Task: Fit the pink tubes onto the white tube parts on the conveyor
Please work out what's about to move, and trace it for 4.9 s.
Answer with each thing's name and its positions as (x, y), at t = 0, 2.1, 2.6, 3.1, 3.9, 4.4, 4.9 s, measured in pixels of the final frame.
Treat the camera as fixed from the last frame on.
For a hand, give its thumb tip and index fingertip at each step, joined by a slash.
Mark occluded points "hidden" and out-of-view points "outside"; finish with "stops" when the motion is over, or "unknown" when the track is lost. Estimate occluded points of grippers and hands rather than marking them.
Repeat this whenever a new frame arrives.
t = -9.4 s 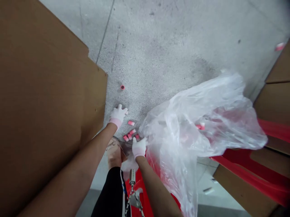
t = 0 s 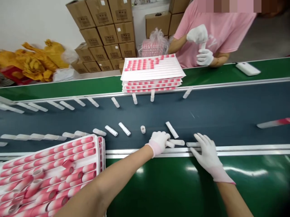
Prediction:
white tube part: (177, 142) outside hidden hidden hidden hidden hidden
white tube part: hidden hidden (161, 125) (161, 125) (147, 124) (135, 124) hidden
left hand: (166, 144)/(168, 142) outside unknown

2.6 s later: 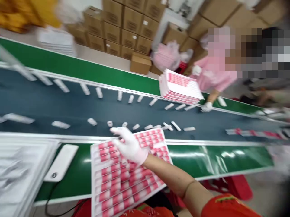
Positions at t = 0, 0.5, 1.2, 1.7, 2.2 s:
white tube part: (189, 129) (189, 129) (179, 127) (171, 125) hidden
right hand: (115, 138)/(111, 130) (204, 128)/(212, 128) (182, 130)/(181, 128) (173, 129)/(172, 126) unknown

